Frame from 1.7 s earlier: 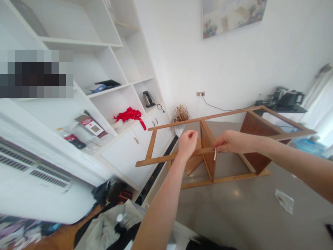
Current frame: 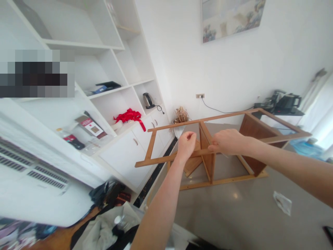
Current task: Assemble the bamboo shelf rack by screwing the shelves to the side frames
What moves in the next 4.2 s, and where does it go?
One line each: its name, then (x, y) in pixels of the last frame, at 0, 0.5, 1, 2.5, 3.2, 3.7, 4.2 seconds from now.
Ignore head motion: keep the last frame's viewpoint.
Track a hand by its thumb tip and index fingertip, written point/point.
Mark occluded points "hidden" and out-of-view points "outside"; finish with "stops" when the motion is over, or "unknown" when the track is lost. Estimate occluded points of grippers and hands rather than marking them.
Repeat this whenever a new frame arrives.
small silver hex key: hidden (215, 145) hidden (220, 155) (208, 143) stops
left hand: (195, 135)/(198, 136) (196, 135)/(198, 136) (188, 130)/(193, 133) (193, 134)/(196, 134) (193, 135)/(196, 134) (211, 151)/(208, 152) (211, 152)/(212, 153)
right hand: (213, 145)/(217, 146) (217, 150)/(217, 155) unknown

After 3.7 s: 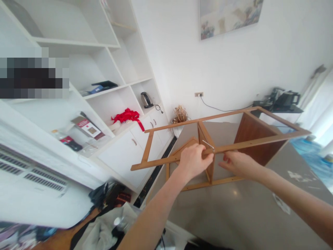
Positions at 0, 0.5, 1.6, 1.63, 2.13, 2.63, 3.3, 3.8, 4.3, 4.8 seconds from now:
small silver hex key: (209, 144) (209, 144) (206, 142) (207, 142) (210, 148) (214, 154) (210, 151) (213, 144) (229, 144) (213, 149)
left hand: (210, 152)/(207, 153) (210, 153)/(211, 154) (212, 155)/(210, 151) (212, 155)/(210, 151) (210, 155)/(208, 153) (219, 156)/(213, 160) (208, 153)/(204, 161) (213, 141)/(215, 141) (227, 143)/(229, 145) (213, 150)/(216, 149)
right hand: (221, 160)/(223, 160) (211, 156)/(212, 160) (215, 149)/(212, 152) (214, 149)/(213, 152) (213, 148)/(218, 152) (213, 151)/(217, 154) (207, 149)/(215, 151) (225, 137)/(227, 142) unknown

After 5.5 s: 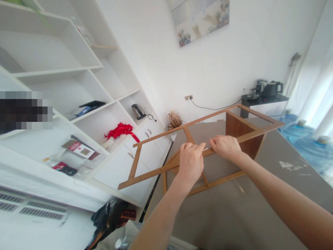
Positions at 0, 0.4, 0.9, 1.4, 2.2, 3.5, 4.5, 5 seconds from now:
small silver hex key: (206, 149) (191, 158) (194, 147) (195, 162) hidden (205, 150) (191, 146) (194, 148)
left hand: (201, 152)/(207, 150) (194, 166)/(195, 167) (197, 150)/(195, 154) (194, 167)/(200, 158) (197, 154)/(199, 152) (198, 155)/(205, 152) (196, 155)/(198, 151) (195, 155)/(196, 150)

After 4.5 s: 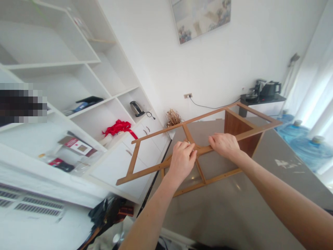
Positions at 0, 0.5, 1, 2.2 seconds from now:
small silver hex key: (190, 143) (193, 145) (202, 149) hidden
left hand: (195, 151)/(198, 148) (194, 151)/(195, 147) (196, 152)/(196, 158) (194, 152)/(191, 158)

